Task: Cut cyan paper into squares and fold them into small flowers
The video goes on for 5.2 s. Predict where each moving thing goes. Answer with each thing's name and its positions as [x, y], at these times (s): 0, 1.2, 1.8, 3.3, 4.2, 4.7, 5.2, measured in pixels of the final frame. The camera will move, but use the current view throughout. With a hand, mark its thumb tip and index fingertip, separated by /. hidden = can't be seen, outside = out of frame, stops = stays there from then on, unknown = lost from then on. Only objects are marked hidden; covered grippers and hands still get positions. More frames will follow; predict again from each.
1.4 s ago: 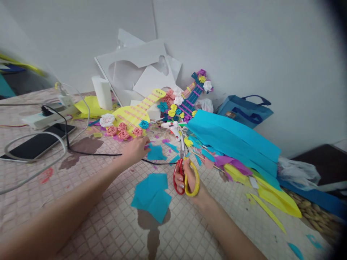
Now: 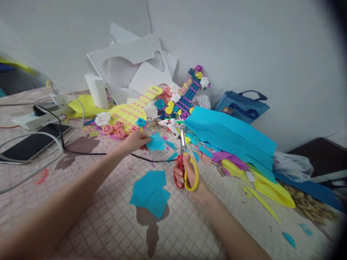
red and yellow scissors: [185, 163] [184, 162] [187, 160] [182, 165] [175, 168] stops
cyan paper square: [156, 142] [159, 146] [166, 161] [160, 146] [151, 131] [152, 134] [153, 135]
left hand: [152, 140]/[148, 145] [155, 144]/[158, 142] [167, 162]/[159, 165] [157, 141]/[161, 140] [144, 128]/[151, 125] [147, 131]/[151, 130] [149, 131]/[153, 131]
right hand: [188, 153]/[178, 166] [179, 157]/[176, 167] [175, 162]/[178, 164] [177, 162]/[172, 167] [167, 173]/[168, 175] stops

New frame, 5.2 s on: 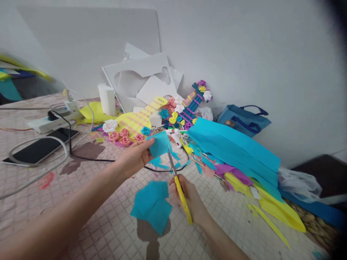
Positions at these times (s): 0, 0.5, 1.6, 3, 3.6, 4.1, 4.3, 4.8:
cyan paper square: [159, 144] [159, 144] [161, 148] [161, 150] [161, 151] [163, 155] stops
left hand: [155, 140]/[159, 141] [154, 139]/[159, 140] [157, 143]/[161, 146] [158, 145]/[163, 146] [158, 145]/[162, 146] [161, 149]/[166, 152] stops

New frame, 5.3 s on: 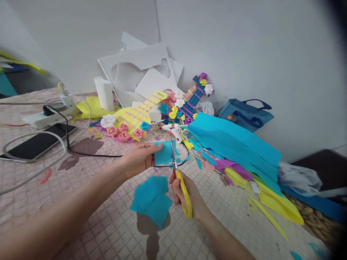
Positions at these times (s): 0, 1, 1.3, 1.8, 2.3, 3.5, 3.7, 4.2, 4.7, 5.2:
red and yellow scissors: [178, 173] [189, 170] [187, 171] [187, 170] [192, 167] [190, 166] [190, 165] [191, 165] [194, 165] [187, 172]
cyan paper square: [164, 153] [157, 187] [156, 187] hidden hidden hidden hidden hidden hidden hidden
cyan paper square: hidden [154, 153] [154, 153] [152, 145] [171, 152] [172, 166] [171, 173] [171, 171] [173, 169] [165, 151]
left hand: [163, 147]/[165, 150] [165, 183]/[151, 185] [149, 150]/[148, 151] [154, 141]/[154, 143] [166, 151]/[161, 152] [171, 160]/[166, 162] [172, 165]/[167, 166] [172, 156]/[172, 161] [177, 167]/[174, 167] [162, 147]/[165, 148]
right hand: [174, 177]/[172, 184] [194, 158]/[181, 174] [194, 159]/[178, 175] [193, 159]/[177, 175] [182, 164]/[180, 171] [176, 170]/[182, 173] [181, 165]/[181, 171] [176, 170]/[181, 170] [181, 166]/[184, 168] [182, 168]/[176, 173]

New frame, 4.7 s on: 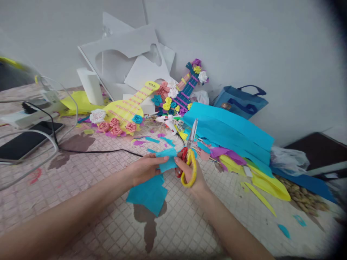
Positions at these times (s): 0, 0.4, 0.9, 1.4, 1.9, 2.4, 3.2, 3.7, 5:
red and yellow scissors: [188, 155] [181, 162] [171, 167] stops
cyan paper square: [167, 160] [158, 143] [147, 132] [149, 133] [148, 133] [148, 133] [149, 135] [153, 139] [155, 144]
left hand: [170, 157]/[168, 158] [154, 139]/[158, 140] [143, 127]/[147, 126] [145, 128]/[150, 130] [145, 128]/[149, 129] [144, 127]/[150, 128] [146, 129]/[151, 129] [151, 133]/[154, 134] [155, 139]/[155, 143]
right hand: [174, 157]/[178, 158] [175, 158]/[170, 164] [162, 176]/[164, 173] unknown

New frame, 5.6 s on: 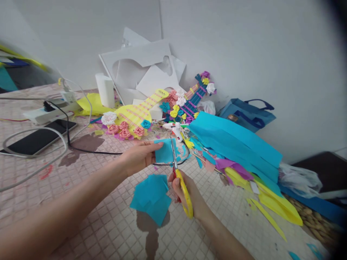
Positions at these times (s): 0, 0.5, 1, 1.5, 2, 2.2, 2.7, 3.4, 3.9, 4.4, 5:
red and yellow scissors: [178, 173] [177, 173] [188, 166] [190, 159] [191, 160] [192, 160] [193, 163] stops
cyan paper square: [164, 151] [164, 151] [151, 158] [158, 181] hidden hidden hidden hidden hidden hidden hidden
pile of cyan paper squares: [151, 198] [151, 198] [151, 198] [151, 198] [155, 199] [159, 161] [158, 152] stops
left hand: [165, 145]/[165, 149] [164, 145]/[166, 149] [157, 156]/[148, 159] [158, 187]/[157, 172] [154, 186]/[154, 184] [160, 161]/[155, 155] [152, 147]/[155, 144] [155, 151]/[154, 153] [152, 184]/[153, 184] [150, 185]/[153, 188] [154, 184]/[155, 186]
right hand: [172, 176]/[171, 182] [169, 175]/[172, 183] [185, 168]/[192, 166] [188, 161]/[192, 154] [188, 162]/[192, 157] [189, 162]/[192, 157] [191, 166]/[195, 158] [185, 167]/[184, 160] [164, 191]/[161, 184] [166, 188]/[163, 189] [164, 187]/[165, 189]

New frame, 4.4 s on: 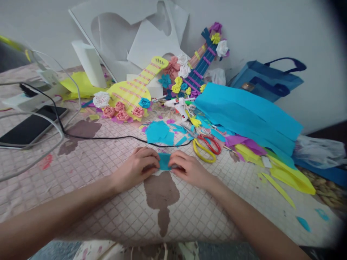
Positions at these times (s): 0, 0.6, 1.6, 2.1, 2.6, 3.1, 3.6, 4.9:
left hand: [156, 168]/[159, 170] [160, 166]/[162, 168] [157, 166]/[157, 170] [159, 169]/[161, 172] [157, 171]/[160, 169] [150, 142]/[146, 157] [150, 140]/[146, 152] [165, 160]/[164, 165]
right hand: [173, 169]/[170, 170] [171, 168]/[172, 170] [170, 168]/[171, 169] [170, 168]/[171, 169] [171, 168]/[171, 169] [171, 167]/[171, 169] [170, 167]/[172, 168] [164, 163]/[166, 160]

